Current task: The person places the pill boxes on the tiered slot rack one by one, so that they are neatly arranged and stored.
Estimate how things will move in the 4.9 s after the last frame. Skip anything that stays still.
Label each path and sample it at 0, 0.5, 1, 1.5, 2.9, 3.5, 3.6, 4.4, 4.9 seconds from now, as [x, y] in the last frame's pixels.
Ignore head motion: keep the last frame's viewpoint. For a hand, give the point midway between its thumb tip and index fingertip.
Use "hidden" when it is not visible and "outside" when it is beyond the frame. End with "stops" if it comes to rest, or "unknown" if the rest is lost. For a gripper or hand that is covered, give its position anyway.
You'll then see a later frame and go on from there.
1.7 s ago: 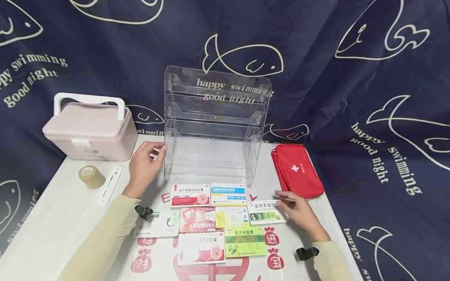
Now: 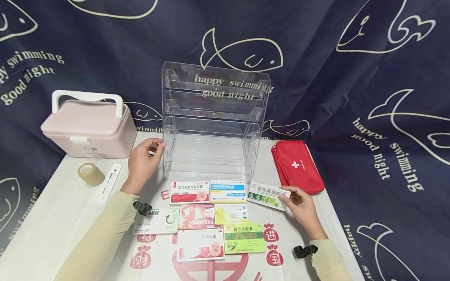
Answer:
white pill box with green picture strip: [269, 196] [268, 196] [270, 191] [262, 167] [192, 60] [190, 69] [190, 72] stops
right hand: [287, 194] [286, 193] [289, 188] [283, 164] [210, 52] [207, 61] [206, 63] [217, 69] [254, 154]

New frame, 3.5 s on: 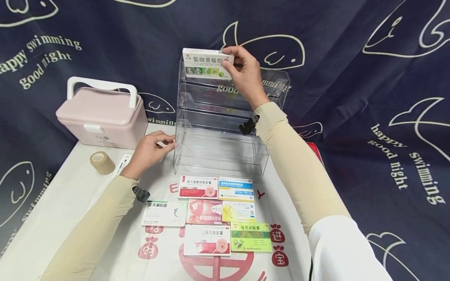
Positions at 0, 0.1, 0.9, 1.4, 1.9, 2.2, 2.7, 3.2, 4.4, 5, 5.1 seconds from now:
lime green pill box: [251, 237] [251, 237] [251, 237] [251, 237] [251, 237] [251, 237] [252, 236] [253, 237] [259, 225] [259, 222] [259, 222]
right hand: [227, 56] [226, 58] [236, 65] [268, 154] [269, 212] [268, 223] [265, 231] [266, 231] [275, 229] [275, 226] [275, 225]

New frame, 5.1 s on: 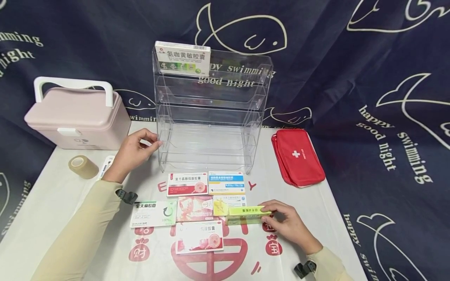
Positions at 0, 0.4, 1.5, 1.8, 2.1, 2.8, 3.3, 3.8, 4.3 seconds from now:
lime green pill box: [250, 215] [247, 209] [253, 71] [255, 48] [254, 44] [248, 52] [246, 60] [246, 61] [246, 64]
right hand: [266, 217] [266, 208] [280, 63] [282, 41] [279, 37] [269, 44] [266, 52] [266, 54] [266, 57]

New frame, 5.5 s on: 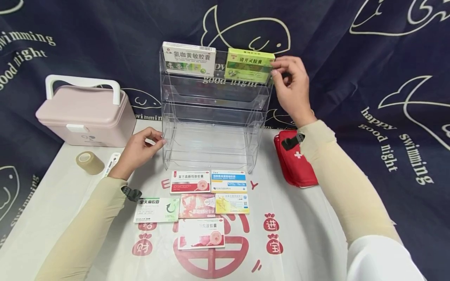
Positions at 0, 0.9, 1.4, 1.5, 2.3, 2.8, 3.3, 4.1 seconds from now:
yellow and white pill box: [232, 204] [232, 203] [236, 208] [237, 209] [238, 207] [239, 203] [238, 201] [236, 184]
right hand: [278, 69] [251, 204] [251, 205] [252, 206] [254, 205] [255, 200] [254, 199] [253, 181]

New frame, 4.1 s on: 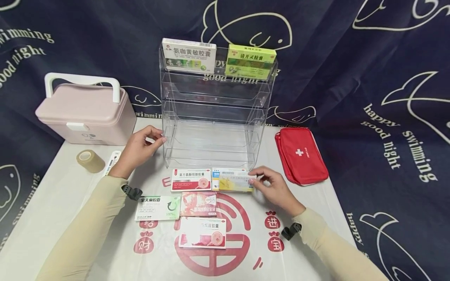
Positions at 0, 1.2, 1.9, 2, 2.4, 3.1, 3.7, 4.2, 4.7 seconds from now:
yellow and white pill box: [237, 183] [192, 75] [184, 84] [184, 84] [185, 87] stops
blue and white pill box: [224, 176] [224, 176] [224, 176] [224, 176] [224, 176] [224, 176] [224, 176] [230, 179] [234, 183]
right hand: [254, 179] [211, 69] [200, 77] [199, 77] [199, 81] [199, 84] [223, 105] [245, 177] [251, 183]

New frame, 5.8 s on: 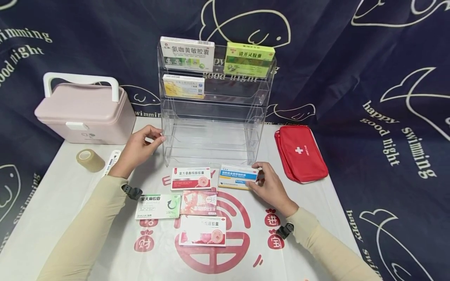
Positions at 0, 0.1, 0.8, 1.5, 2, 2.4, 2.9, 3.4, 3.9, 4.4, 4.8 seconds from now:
blue and white pill box: [238, 177] [237, 177] [239, 176] [239, 176] [239, 175] [238, 175] [240, 148] [241, 91] [242, 72] [247, 69] [244, 79]
right hand: [254, 176] [253, 176] [255, 176] [255, 177] [255, 176] [254, 175] [260, 149] [263, 87] [264, 67] [267, 65] [263, 73]

